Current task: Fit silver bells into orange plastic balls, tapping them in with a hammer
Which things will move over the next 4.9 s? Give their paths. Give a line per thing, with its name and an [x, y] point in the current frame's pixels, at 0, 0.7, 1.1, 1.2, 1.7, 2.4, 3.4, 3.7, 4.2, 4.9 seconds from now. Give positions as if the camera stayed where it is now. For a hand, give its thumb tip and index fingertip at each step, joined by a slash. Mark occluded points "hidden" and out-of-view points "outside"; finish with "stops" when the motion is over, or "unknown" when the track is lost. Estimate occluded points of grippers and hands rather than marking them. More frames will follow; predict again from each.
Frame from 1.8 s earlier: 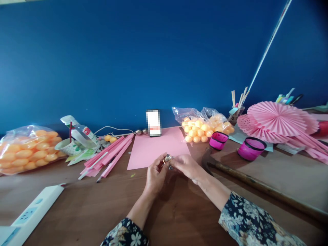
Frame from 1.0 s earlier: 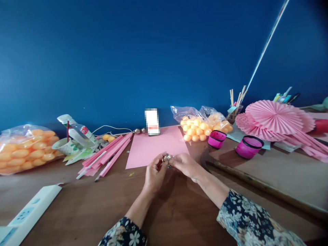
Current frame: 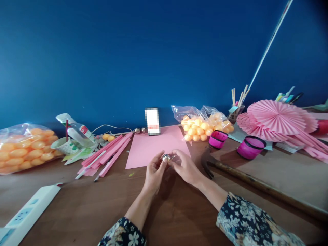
orange ball with silver studs: [166, 159] [160, 158] [152, 161] [150, 160] [150, 154] [155, 154] [162, 159] [162, 158] stops
claw hammer with wooden handle: [250, 179] [250, 179] [250, 179] [250, 179] [250, 179] [201, 194] [208, 197] [209, 198] [210, 195] [211, 197]
left hand: [166, 160]/[164, 151] [159, 155]/[159, 150] [149, 155]/[155, 154] [146, 156]/[153, 152] [147, 154]/[147, 149] [156, 154]/[152, 147] [166, 161]/[162, 150] stops
right hand: [169, 161]/[168, 155] [170, 164]/[167, 153] [168, 173]/[162, 162] [177, 176]/[170, 162] [232, 174]/[227, 163] [187, 167]/[183, 165] [191, 166]/[185, 168] [191, 166]/[185, 168] [195, 163]/[188, 163] [195, 164]/[187, 165]

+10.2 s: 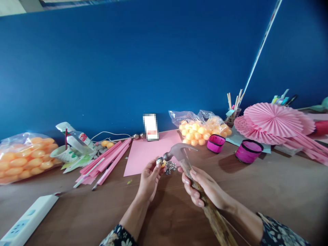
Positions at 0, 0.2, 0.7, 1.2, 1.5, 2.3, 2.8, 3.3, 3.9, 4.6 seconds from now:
claw hammer with wooden handle: [208, 206] [209, 204] [251, 197] [253, 184] stops
left hand: [161, 165]/[160, 157] [160, 164]/[159, 157] [154, 162]/[159, 161] [154, 163]/[156, 161] [154, 163]/[156, 162] [155, 163]/[157, 162] [156, 164]/[158, 161] [158, 166]/[159, 159] [159, 166]/[158, 157] [161, 167]/[162, 158]
right hand: [190, 171]/[183, 172] [192, 168]/[183, 171] [220, 183]/[213, 174] [227, 180]/[224, 174] [224, 174]/[220, 166] [175, 165]/[174, 166] [178, 161]/[176, 162] [174, 162]/[172, 162] [172, 165]/[170, 166] [168, 167]/[168, 169]

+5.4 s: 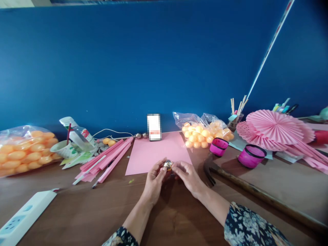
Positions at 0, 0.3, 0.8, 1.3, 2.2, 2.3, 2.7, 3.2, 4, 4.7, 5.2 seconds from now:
orange ball with silver studs: [168, 165] [168, 166] [168, 166] [168, 166] [168, 166] [168, 166] [168, 166] [167, 167] [158, 166] [165, 169] [175, 178]
left hand: [166, 168]/[166, 158] [166, 168]/[166, 158] [166, 168]/[166, 158] [166, 168]/[166, 158] [168, 169]/[166, 159] [168, 169]/[166, 159] [168, 169]/[166, 160] [165, 167]/[166, 159] [157, 162]/[161, 160] [163, 165]/[166, 163] [176, 174]/[179, 170]
right hand: [174, 167]/[173, 170] [173, 167]/[173, 170] [174, 167]/[172, 170] [174, 167]/[172, 171] [172, 168]/[172, 172] [172, 168]/[172, 172] [173, 167]/[173, 171] [175, 165]/[175, 169] [182, 160]/[180, 163] [182, 161]/[180, 164] [179, 163]/[179, 167]

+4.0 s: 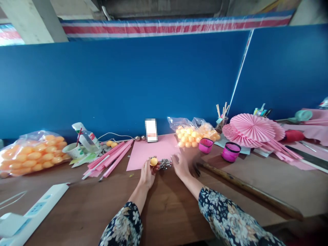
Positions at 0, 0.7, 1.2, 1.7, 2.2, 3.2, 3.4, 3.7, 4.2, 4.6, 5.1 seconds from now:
orange ball with silver studs: [154, 161] [159, 163] [167, 169] [165, 168] [156, 162] [159, 161] [160, 162] stops
left hand: [153, 157]/[156, 157] [157, 159]/[161, 159] [167, 165]/[171, 164] [163, 163]/[167, 162] [152, 158]/[159, 158] [156, 160]/[158, 155] [158, 161]/[159, 156] stops
right hand: [173, 155]/[173, 159] [173, 156]/[172, 160] [171, 158]/[171, 162] [172, 155]/[172, 159] [174, 159]/[172, 161] [169, 158]/[167, 159] stops

